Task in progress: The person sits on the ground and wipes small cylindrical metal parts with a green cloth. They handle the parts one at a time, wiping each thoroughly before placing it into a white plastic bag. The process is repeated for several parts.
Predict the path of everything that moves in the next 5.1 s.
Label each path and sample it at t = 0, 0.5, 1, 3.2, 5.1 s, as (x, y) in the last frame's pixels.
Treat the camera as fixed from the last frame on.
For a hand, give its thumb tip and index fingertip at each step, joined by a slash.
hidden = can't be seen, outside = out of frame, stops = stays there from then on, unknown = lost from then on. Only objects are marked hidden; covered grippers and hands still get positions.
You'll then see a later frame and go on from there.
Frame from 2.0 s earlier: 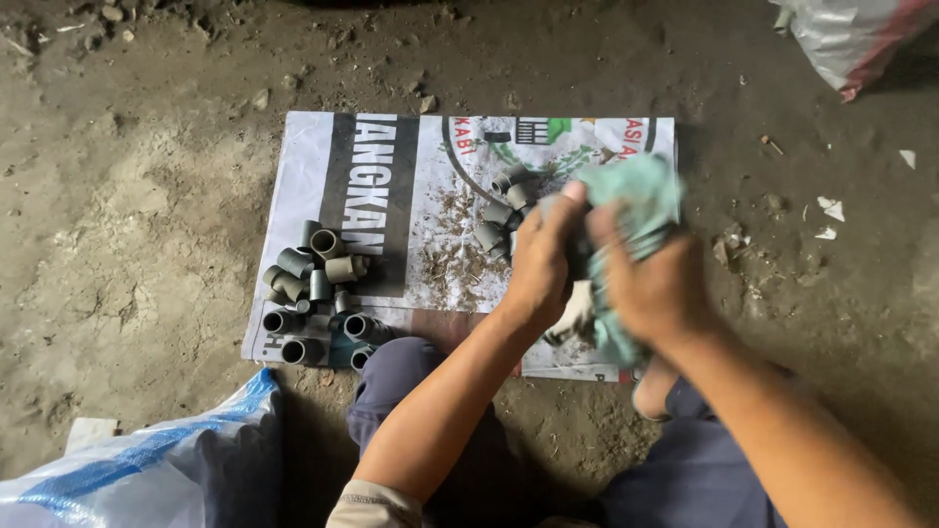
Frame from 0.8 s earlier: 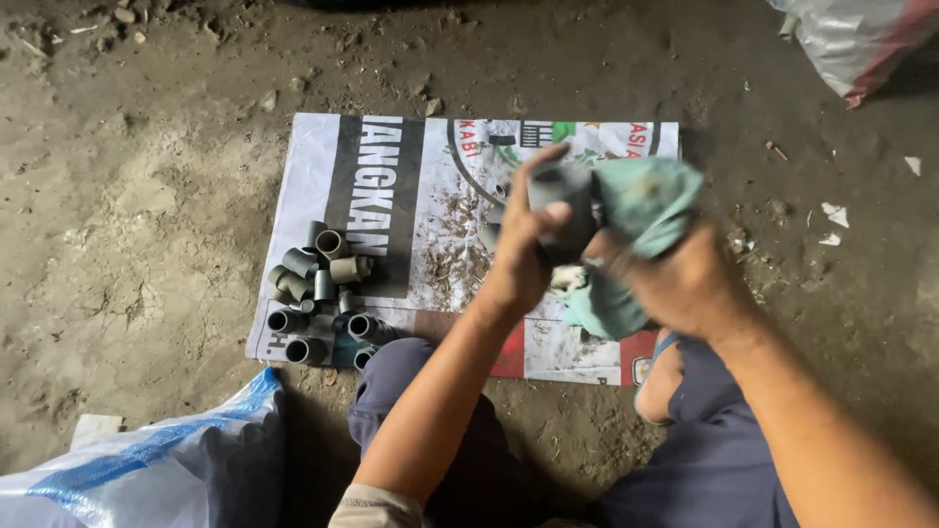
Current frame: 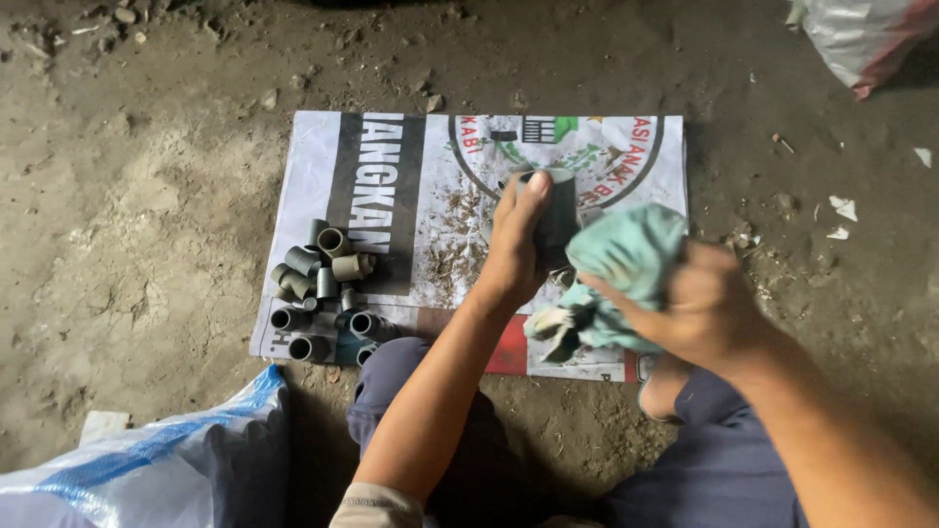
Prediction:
green cloth: (619, 267) (647, 291) (632, 306) hidden hidden
gray cylindrical pipe fitting: (550, 210) (617, 255) (625, 239) (366, 358) hidden
left hand: (559, 178)/(572, 178) (604, 196)/(619, 248) (596, 189)/(615, 230) (375, 355)/(351, 350) (472, 170)/(465, 126)
right hand: (598, 265)/(633, 267) (624, 298)/(645, 305) (616, 273)/(647, 258) unknown

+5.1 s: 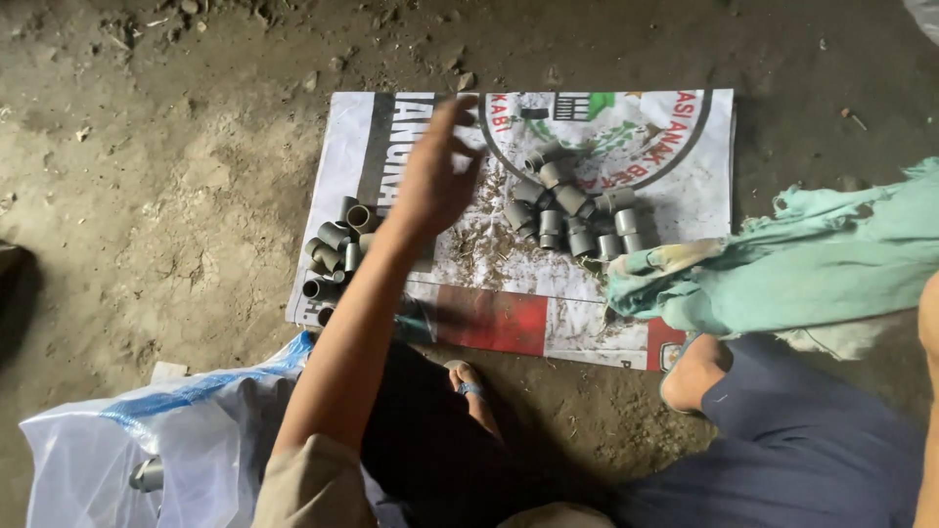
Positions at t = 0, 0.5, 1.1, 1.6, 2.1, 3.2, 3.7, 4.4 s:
green cloth: hidden hidden (917, 232) (846, 136) (684, 211) (645, 203) (645, 226) (643, 194)
gray cylindrical pipe fitting: (550, 229) (550, 229) (564, 218) (712, 122) (691, 143) (633, 201) (610, 190) (597, 187)
left hand: (481, 155)/(472, 111) (564, 255)/(567, 269) (580, 224)/(567, 221) (699, 114)/(683, 139) (698, 79)/(666, 121) (624, 173)/(608, 176) (604, 143)/(609, 186) (592, 145)/(600, 181)

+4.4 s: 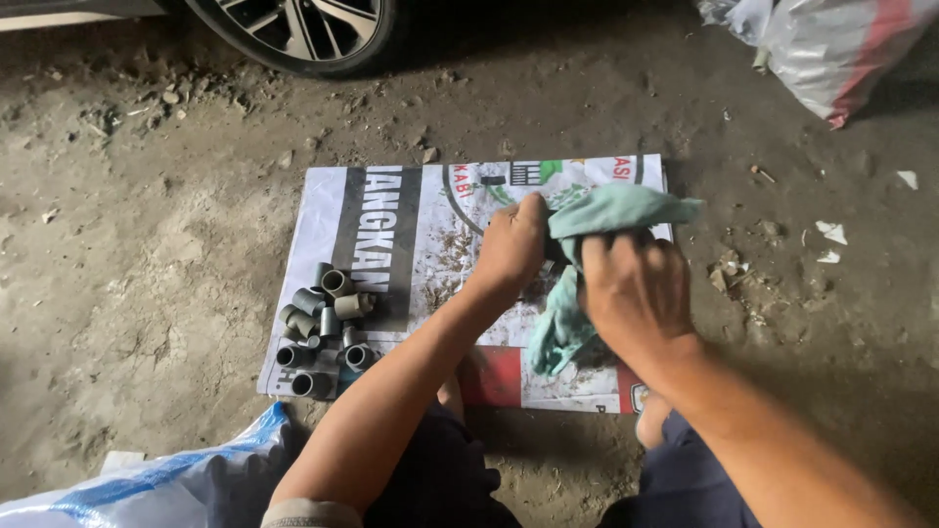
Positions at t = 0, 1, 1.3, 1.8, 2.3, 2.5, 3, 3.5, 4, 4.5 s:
green cloth: (594, 242) (591, 268) (643, 227) (563, 326) (580, 319) (572, 313) (596, 283) (573, 333) (563, 291) (579, 314)
gray cylindrical pipe fitting: (553, 238) (557, 284) (585, 225) (575, 247) (580, 222) (585, 233) (562, 214) (585, 268) (566, 248) (599, 277)
left hand: (545, 202)/(556, 232) (574, 252)/(571, 202) (546, 181)/(593, 231) (520, 179)/(517, 234) (525, 186)/(555, 225) (529, 188)/(542, 212) (510, 176)/(524, 217) (567, 228)/(556, 244) (546, 203)/(547, 226) (583, 240)/(572, 256)
right hand: (593, 276)/(603, 265) (586, 326)/(586, 253) (568, 279)/(632, 230) (560, 329)/(575, 307) (575, 251)/(614, 257) (571, 263)/(565, 276) (600, 225)/(620, 226) (579, 300)/(602, 272) (561, 281)/(582, 229) (583, 330)/(570, 284)

